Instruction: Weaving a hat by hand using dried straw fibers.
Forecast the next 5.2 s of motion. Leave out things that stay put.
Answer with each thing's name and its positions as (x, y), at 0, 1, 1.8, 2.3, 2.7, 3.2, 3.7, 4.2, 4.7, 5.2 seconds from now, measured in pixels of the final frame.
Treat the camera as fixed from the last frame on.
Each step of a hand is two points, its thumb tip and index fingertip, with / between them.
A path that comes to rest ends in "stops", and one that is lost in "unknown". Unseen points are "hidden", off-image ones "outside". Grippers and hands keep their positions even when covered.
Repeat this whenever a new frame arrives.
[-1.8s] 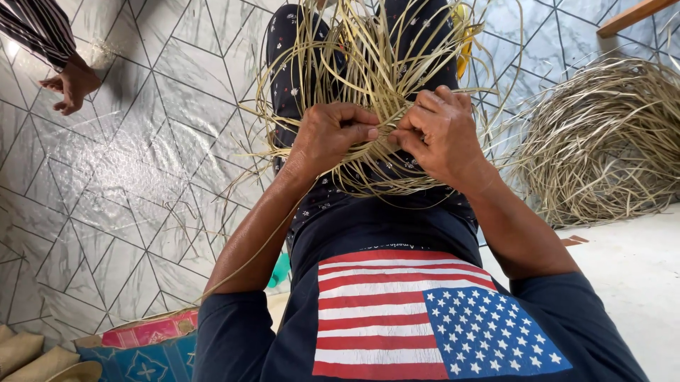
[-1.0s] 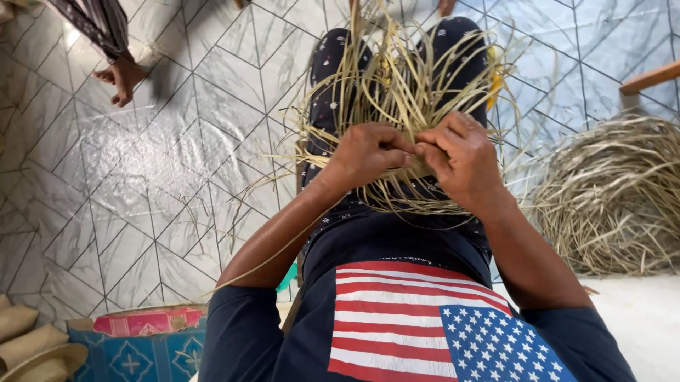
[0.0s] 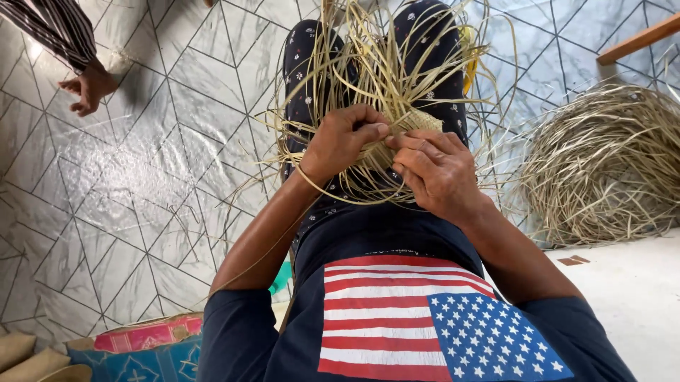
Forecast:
partly woven straw hat: (395, 133) (399, 138) (400, 137) (401, 132) (402, 131) (400, 136) (407, 135) (407, 139) (409, 136) (406, 131)
left hand: (381, 126)/(386, 127) (394, 131)/(390, 137) (395, 139)/(390, 145) (389, 134)/(385, 140) (394, 132)/(387, 140) (394, 133)/(386, 144) (414, 137)/(398, 141) (394, 136)/(391, 139) (398, 133)/(391, 140) (401, 126)/(389, 140)
right hand: (391, 161)/(391, 157) (409, 142)/(413, 147) (411, 125)/(406, 129) (404, 126)/(409, 129) (412, 154)/(417, 154) (416, 145)/(420, 153) (426, 120)/(416, 129) (408, 126)/(406, 119) (409, 106)/(412, 107) (432, 163)/(433, 161)

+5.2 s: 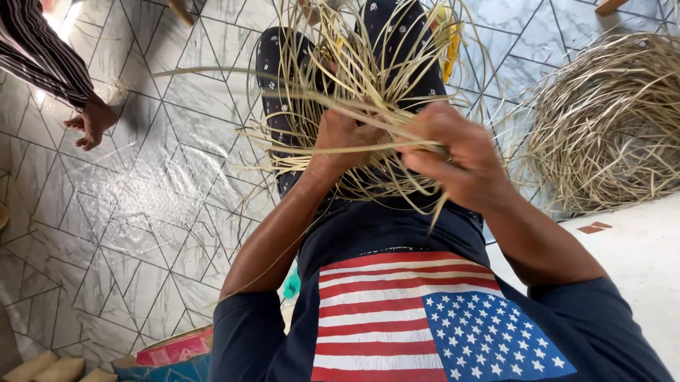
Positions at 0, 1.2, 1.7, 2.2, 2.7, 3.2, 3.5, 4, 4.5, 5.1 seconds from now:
partly woven straw hat: (385, 122) (390, 129) (388, 131) (392, 136) (391, 136) (385, 130) (388, 130) stops
left hand: (383, 116)/(372, 132) (374, 128)/(372, 129) (372, 122)/(376, 108) (385, 136)/(381, 139) (387, 138)/(380, 138) (380, 122)/(378, 129) (381, 134)/(378, 136) (381, 122)/(365, 144) (378, 132)/(381, 120) (383, 122)/(379, 121)
right hand: (412, 154)/(413, 151) (422, 69)/(420, 63) (386, 114)/(391, 113) (387, 97)/(386, 97) (385, 118)/(391, 114) (403, 138)/(408, 138) (429, 172)/(425, 167) (405, 136)/(407, 147) (399, 117)/(416, 120) (392, 100)/(401, 100)

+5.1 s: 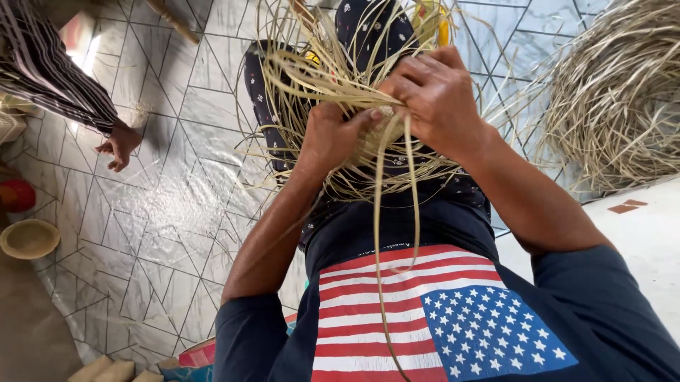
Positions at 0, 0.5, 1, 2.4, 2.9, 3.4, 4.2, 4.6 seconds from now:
partly woven straw hat: (380, 127) (379, 121) (380, 120) (367, 132) (363, 116) (358, 109) (359, 113) (366, 117)
left hand: (373, 117)/(370, 116) (375, 95)/(368, 106) (377, 99)/(375, 93) (166, 78)/(214, 81) (341, 241)/(333, 239) (350, 100)/(343, 86) (337, 104)/(339, 94) (351, 93)/(356, 93)
right hand: (373, 96)/(383, 95) (505, 97)/(551, 44) (642, 225)/(633, 212) (411, 176)/(404, 158) (368, 145)/(392, 154) (374, 118)/(374, 88) (410, 82)/(417, 83) (363, 108)/(385, 106)

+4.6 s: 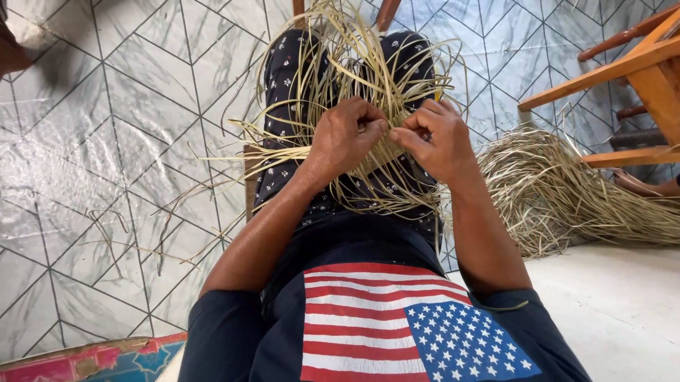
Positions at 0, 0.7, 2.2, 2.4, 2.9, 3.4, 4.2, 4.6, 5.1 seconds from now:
partly woven straw hat: (385, 140) (384, 139) (430, 78) (420, 77) (366, 132) (389, 125) (395, 125) (400, 141) (403, 141)
left hand: (378, 116)/(379, 119) (378, 116)/(378, 125) (355, 38)/(351, 26) (360, 41)/(322, 58) (336, 137)/(329, 133) (390, 130)/(380, 124) (407, 143)/(391, 156) (392, 154)/(391, 159) (415, 139)/(372, 156)
right hand: (391, 131)/(405, 137) (386, 138)/(397, 150) (390, 154)/(380, 149) (390, 150)/(384, 141) (341, 178)/(362, 187) (383, 200)/(388, 170) (408, 151)/(408, 155) (332, 206)/(330, 215) (333, 221)/(310, 220)

